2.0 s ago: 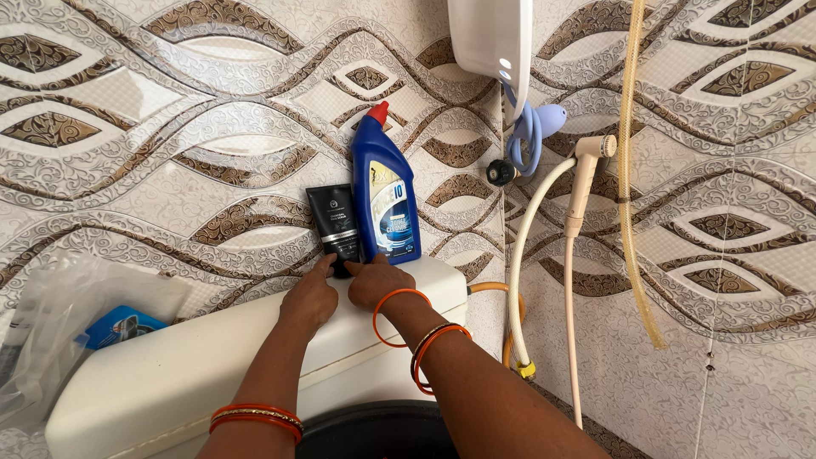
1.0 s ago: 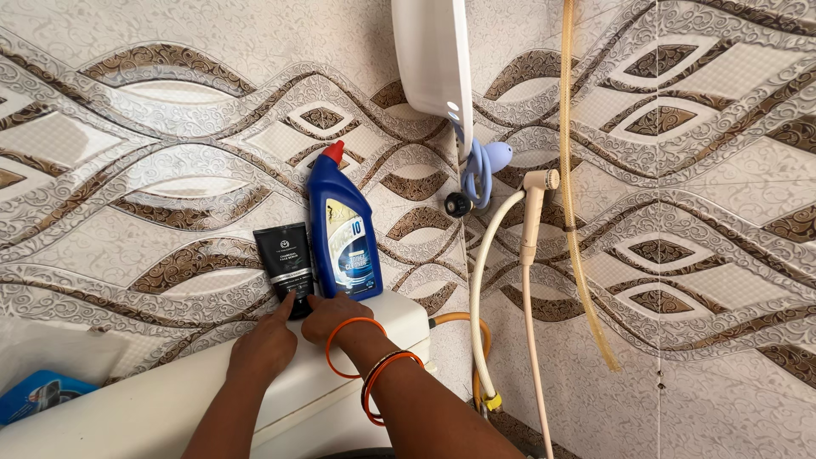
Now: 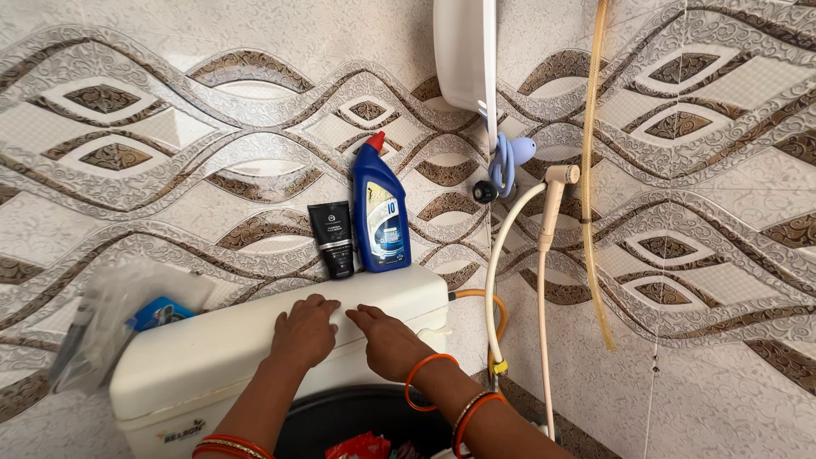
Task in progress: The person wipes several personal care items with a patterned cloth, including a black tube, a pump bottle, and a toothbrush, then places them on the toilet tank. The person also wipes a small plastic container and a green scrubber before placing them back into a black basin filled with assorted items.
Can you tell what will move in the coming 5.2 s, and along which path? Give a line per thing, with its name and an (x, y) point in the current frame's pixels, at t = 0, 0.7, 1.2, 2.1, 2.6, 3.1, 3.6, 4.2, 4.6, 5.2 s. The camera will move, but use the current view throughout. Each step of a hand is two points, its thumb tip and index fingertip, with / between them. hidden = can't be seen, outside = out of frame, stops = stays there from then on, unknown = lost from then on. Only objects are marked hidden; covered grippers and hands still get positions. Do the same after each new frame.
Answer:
left hand: (333, 328)/(335, 306) outside/(335, 433) outside/(277, 442) outside outside outside (266, 454)/outside outside (287, 443)/(263, 446) outside
right hand: (379, 348)/(351, 313) outside outside outside/(340, 455) (349, 458)/(339, 450) outside outside/(286, 429) outside outside outside

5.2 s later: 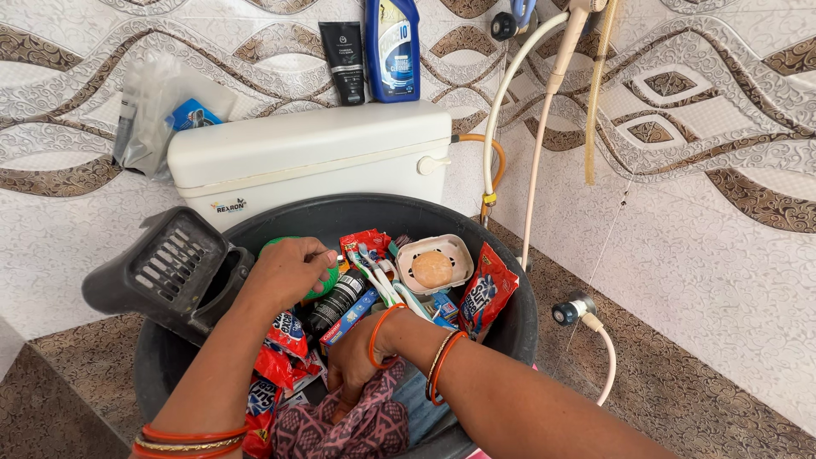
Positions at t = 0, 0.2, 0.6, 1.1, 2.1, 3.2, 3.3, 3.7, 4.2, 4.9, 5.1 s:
pink patterned cloth: (347, 423) (344, 424) (344, 423) (343, 402) (388, 254) (345, 245) (338, 244) (358, 229) (385, 235) (383, 245) (375, 239)
black pump bottle: (335, 301) (335, 301) (347, 293) (346, 292) (329, 254) (288, 217) (294, 217) (339, 215) (350, 226) (313, 223) (335, 232)
left hand: (335, 256)/(331, 265) (323, 259)/(323, 259) (322, 312)/(326, 291) (334, 328)/(321, 290) (343, 262)/(331, 265) (280, 213)/(289, 198) (282, 213)/(292, 200) (333, 235)/(329, 203) (358, 255)/(340, 228) (341, 234)/(309, 214) (360, 249)/(334, 224)
right hand: (339, 421)/(342, 404) (338, 421)/(333, 391) (337, 424)/(338, 403) (341, 414)/(327, 378) (397, 239)/(399, 227) (344, 247)/(347, 192) (320, 252)/(342, 187) (360, 232)/(371, 185) (385, 216)/(398, 204) (382, 231)/(399, 207) (378, 230)/(398, 196)

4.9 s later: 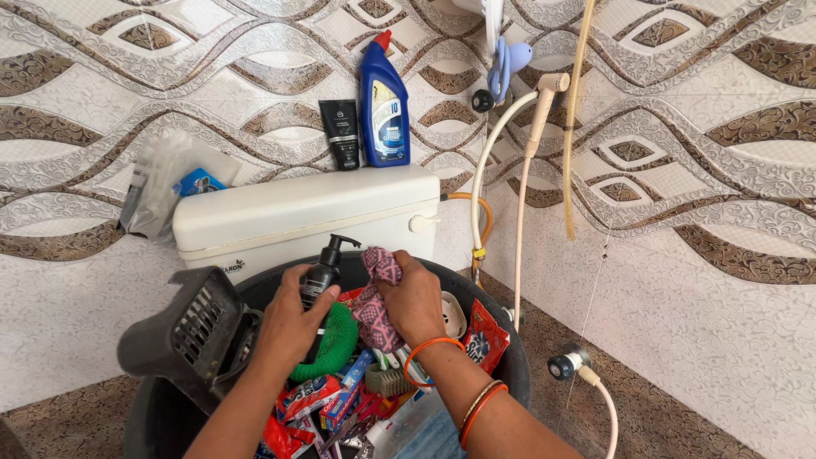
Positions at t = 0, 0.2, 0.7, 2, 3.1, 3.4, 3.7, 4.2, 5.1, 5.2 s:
pink patterned cloth: (377, 297) (370, 293) (369, 319) (369, 310) (362, 314) (371, 315) (370, 310) (370, 310) (347, 319) (347, 328)
black pump bottle: (318, 288) (337, 295) (323, 298) (334, 305) (331, 313) (337, 314) (335, 311) (336, 309) (313, 299) (310, 296)
left hand: (338, 288)/(307, 270) (356, 301)/(331, 279) (343, 281)/(314, 270) (358, 303)/(333, 290) (330, 282)/(344, 284) (328, 281)/(343, 277) (344, 290)/(343, 271) (351, 294)/(345, 276) (312, 279)/(307, 268) (307, 275)/(299, 264)
right hand: (376, 284)/(392, 260) (373, 283)/(390, 251) (374, 308)/(373, 278) (372, 302)/(373, 262) (364, 301)/(359, 267) (367, 295)/(364, 264) (368, 294)/(366, 262) (368, 290)/(365, 261) (342, 311)/(342, 271) (340, 315)/(340, 280)

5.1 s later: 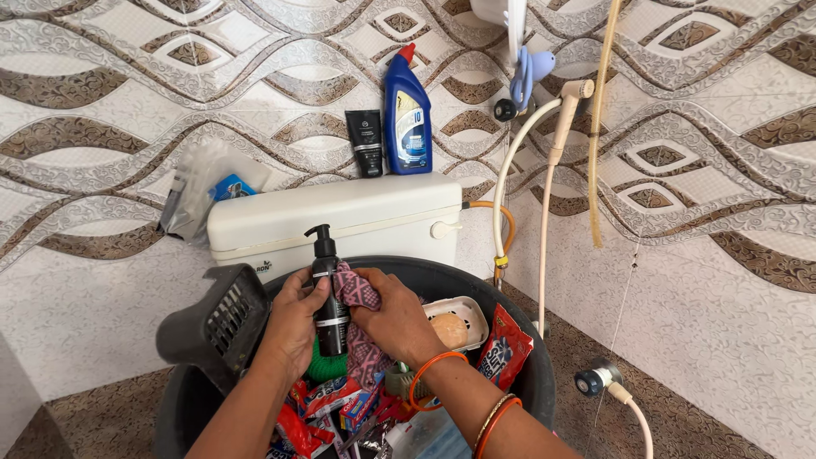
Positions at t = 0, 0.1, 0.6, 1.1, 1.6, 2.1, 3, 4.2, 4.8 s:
pink patterned cloth: (361, 319) (361, 329) (359, 336) (345, 357) (354, 321) (353, 315) (340, 332) (345, 306) (343, 309)
black pump bottle: (329, 300) (326, 296) (325, 309) (304, 300) (319, 300) (324, 309) (308, 297) (324, 322) (322, 330)
left hand: (328, 279)/(324, 269) (323, 275)/(315, 265) (352, 287)/(332, 277) (303, 266)/(294, 264) (310, 269)/(325, 263) (322, 274)/(325, 277) (299, 263)/(303, 269) (328, 281)/(329, 280) (330, 288)/(320, 285)
right hand: (356, 311)/(357, 272) (355, 315)/(356, 281) (351, 313)/(355, 285) (333, 337)/(335, 313) (343, 307)/(345, 278) (345, 302)/(345, 266) (334, 318)/(333, 287) (347, 299)/(345, 262) (347, 301)/(342, 265)

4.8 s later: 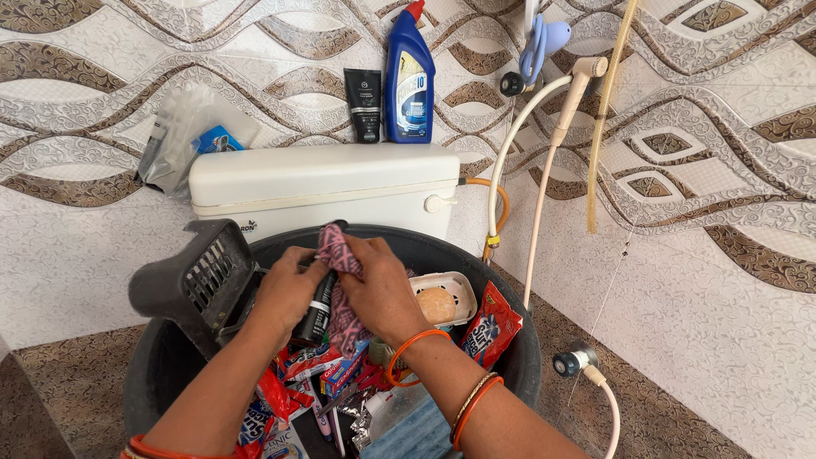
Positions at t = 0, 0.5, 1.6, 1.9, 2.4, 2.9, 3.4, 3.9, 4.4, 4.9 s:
pink patterned cloth: (340, 280) (380, 256) (355, 272) (380, 259) (358, 267) (379, 259) (340, 284) (371, 253) (317, 313) (346, 276)
black pump bottle: (316, 301) (340, 294) (329, 301) (347, 303) (330, 298) (345, 300) (316, 270) (338, 285) (288, 256) (321, 269)
left hand: (327, 259)/(317, 255) (347, 256)/(353, 264) (350, 268)/(330, 252) (371, 274)/(351, 255) (350, 266)/(329, 256) (363, 264)/(354, 259) (310, 238)/(316, 238) (344, 248)/(347, 246) (268, 227)/(281, 229) (301, 236)/(319, 241)
right hand: (345, 273)/(342, 236) (381, 254)/(385, 221) (364, 271)/(357, 231) (391, 256)/(387, 219) (370, 265)/(367, 228) (386, 258)/(377, 220) (355, 285)/(336, 238) (375, 256)/(370, 215) (334, 311)/(302, 258) (351, 280)/(341, 230)

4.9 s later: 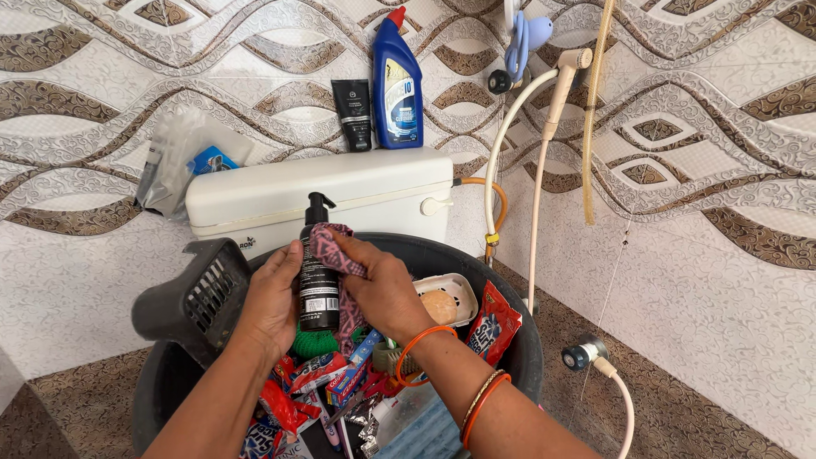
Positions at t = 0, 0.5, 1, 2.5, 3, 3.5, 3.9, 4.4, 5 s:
pink patterned cloth: (342, 278) (348, 265) (346, 272) (345, 264) (365, 266) (357, 264) (361, 268) (333, 271) (369, 258)
black pump bottle: (318, 273) (323, 277) (319, 277) (316, 272) (330, 267) (334, 274) (333, 272) (316, 267) (341, 279)
left hand: (295, 241)/(314, 245) (329, 254)/(338, 244) (320, 253)/(331, 246) (330, 257)/(318, 230) (320, 242)/(339, 241) (337, 251)/(340, 244) (325, 245)/(330, 241) (304, 244)/(315, 236) (350, 258)/(359, 247)
right hand: (347, 282)/(333, 233) (356, 269)/(348, 222) (356, 278)/(341, 229) (356, 267)/(340, 219) (366, 262)/(355, 223) (363, 268)/(351, 223) (363, 268)/(355, 228) (345, 286)/(329, 239) (372, 258)/(371, 221)

